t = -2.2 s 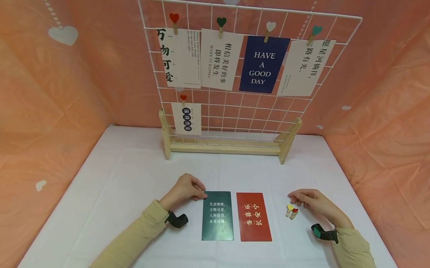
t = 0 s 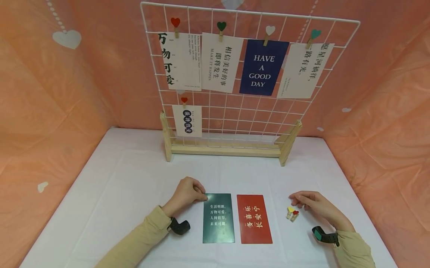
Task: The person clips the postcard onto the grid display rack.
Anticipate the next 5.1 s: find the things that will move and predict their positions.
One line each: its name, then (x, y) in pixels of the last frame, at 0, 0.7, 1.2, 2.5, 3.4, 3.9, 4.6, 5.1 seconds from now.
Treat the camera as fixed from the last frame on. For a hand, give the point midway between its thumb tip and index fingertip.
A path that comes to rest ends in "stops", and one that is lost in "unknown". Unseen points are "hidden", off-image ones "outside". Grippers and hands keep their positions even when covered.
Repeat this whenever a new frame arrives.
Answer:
dark green postcard: (219, 218) (217, 210) (216, 198) (212, 189) (212, 188) stops
yellow heart clothespin: (290, 213) (290, 213) (290, 213) (289, 212) (288, 206) (284, 199) (275, 189) (268, 183)
left hand: (203, 197) (202, 188) (200, 180) (198, 170) stops
right hand: (291, 197) (291, 198) (292, 200) (288, 209) (288, 205) (285, 197) (274, 188) (267, 181)

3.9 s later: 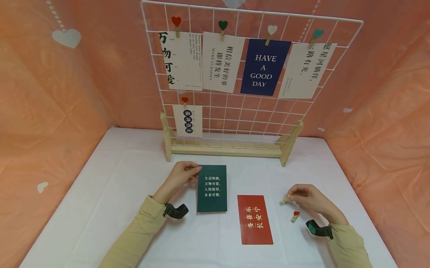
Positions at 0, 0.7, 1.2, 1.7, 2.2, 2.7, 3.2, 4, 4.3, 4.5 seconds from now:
dark green postcard: (212, 188) (214, 188) (214, 186) (215, 186) (214, 184) (215, 180) (220, 172) (221, 154) (223, 149) (224, 147)
yellow heart clothespin: (285, 199) (276, 189) (269, 183) (265, 179) (262, 174) (259, 170) (258, 163) (249, 152) (248, 147) (248, 145)
left hand: (198, 169) (200, 169) (200, 167) (200, 166) (199, 165) (200, 161) (204, 153) (205, 137) (207, 132) (208, 131)
right hand: (286, 198) (275, 188) (268, 181) (264, 178) (261, 172) (259, 167) (257, 160) (249, 150) (246, 145) (246, 143)

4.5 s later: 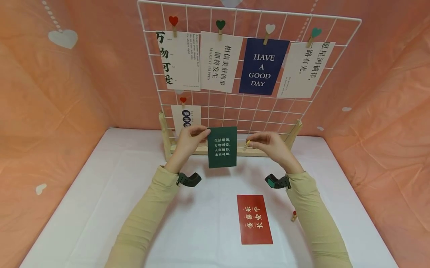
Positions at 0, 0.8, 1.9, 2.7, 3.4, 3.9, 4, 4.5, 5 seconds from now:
dark green postcard: (222, 147) (225, 140) (227, 127) stops
yellow heart clothespin: (247, 144) (245, 134) (240, 122) (240, 119) (242, 111) (239, 108) (238, 107) (234, 107) (232, 107)
left hand: (207, 131) (210, 123) (213, 110) (213, 110) (215, 109) stops
right hand: (245, 143) (243, 130) (240, 119) (242, 116) (243, 109) (240, 104) (239, 103) (234, 103) (232, 103)

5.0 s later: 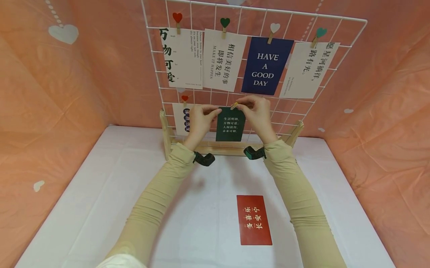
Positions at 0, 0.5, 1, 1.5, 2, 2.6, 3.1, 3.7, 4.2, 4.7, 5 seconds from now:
left hand: (218, 108) (217, 107) (216, 107) (215, 108) (214, 109) (213, 110) (215, 115) (220, 132) (223, 151) (229, 163) (229, 168)
right hand: (234, 102) (232, 102) (230, 102) (232, 100) (235, 102) (237, 102) (244, 109) (261, 128) (274, 146) (285, 166) (291, 172)

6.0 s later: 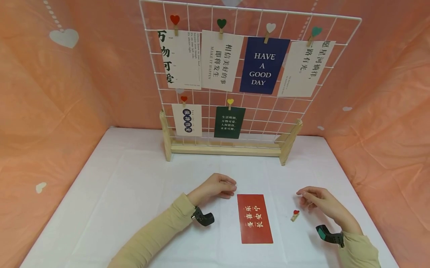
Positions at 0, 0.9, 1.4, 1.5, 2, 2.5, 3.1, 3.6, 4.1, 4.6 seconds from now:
red postcard: (255, 218) (255, 218) (255, 218) (255, 218) (255, 218) (255, 219) (254, 214) (253, 209) (251, 204) (251, 203)
left hand: (234, 188) (235, 194) (236, 195) (236, 196) (237, 196) (236, 198) (236, 192) (235, 188) (236, 184) (235, 182)
right hand: (297, 195) (295, 202) (296, 203) (296, 203) (295, 204) (295, 204) (296, 207) (296, 207) (295, 206) (293, 211)

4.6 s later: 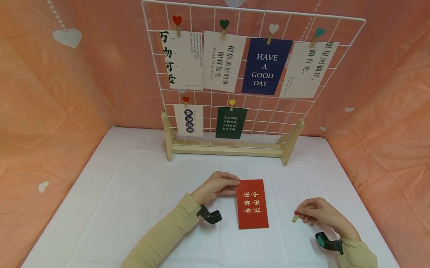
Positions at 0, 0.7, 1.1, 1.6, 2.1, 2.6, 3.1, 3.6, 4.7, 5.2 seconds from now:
red postcard: (252, 204) (251, 204) (249, 204) (249, 201) (246, 198) (246, 188) (246, 183) (249, 173) (254, 150) (255, 143)
red heart clothespin: (296, 217) (296, 217) (296, 216) (294, 210) (292, 203) (287, 195) (283, 187) (281, 176) (270, 148) (268, 136)
left hand: (237, 183) (236, 183) (235, 182) (233, 181) (231, 176) (230, 168) (230, 164) (233, 154) (241, 135) (243, 128)
right hand: (295, 212) (294, 212) (293, 212) (293, 206) (293, 201) (288, 195) (283, 185) (280, 173) (270, 145) (268, 132)

